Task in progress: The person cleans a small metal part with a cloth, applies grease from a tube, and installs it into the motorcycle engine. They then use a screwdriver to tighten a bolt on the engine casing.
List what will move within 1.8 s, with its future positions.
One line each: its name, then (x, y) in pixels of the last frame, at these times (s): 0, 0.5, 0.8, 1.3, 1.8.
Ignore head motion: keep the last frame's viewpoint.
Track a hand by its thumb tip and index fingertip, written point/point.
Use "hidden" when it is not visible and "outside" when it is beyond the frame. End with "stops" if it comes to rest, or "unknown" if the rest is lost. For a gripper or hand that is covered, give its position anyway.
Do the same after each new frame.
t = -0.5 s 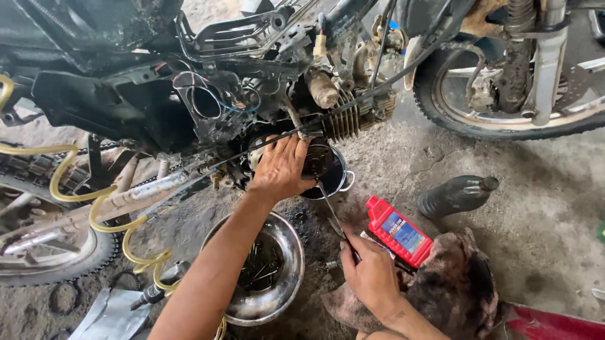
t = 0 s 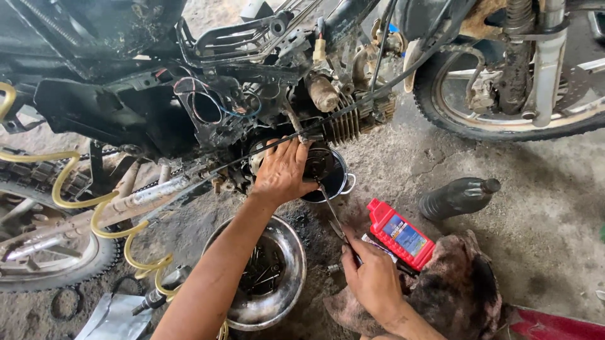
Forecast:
long screwdriver with dark red handle: (341, 229) (339, 221) (338, 225) (327, 225) (333, 227)
left hand: (314, 187)/(304, 138) (323, 148)/(312, 134) (319, 140)/(312, 136) stops
right hand: (344, 250)/(346, 227) (346, 261)/(343, 223) (339, 248)/(343, 226) (329, 259)/(336, 230) (337, 260)/(341, 231)

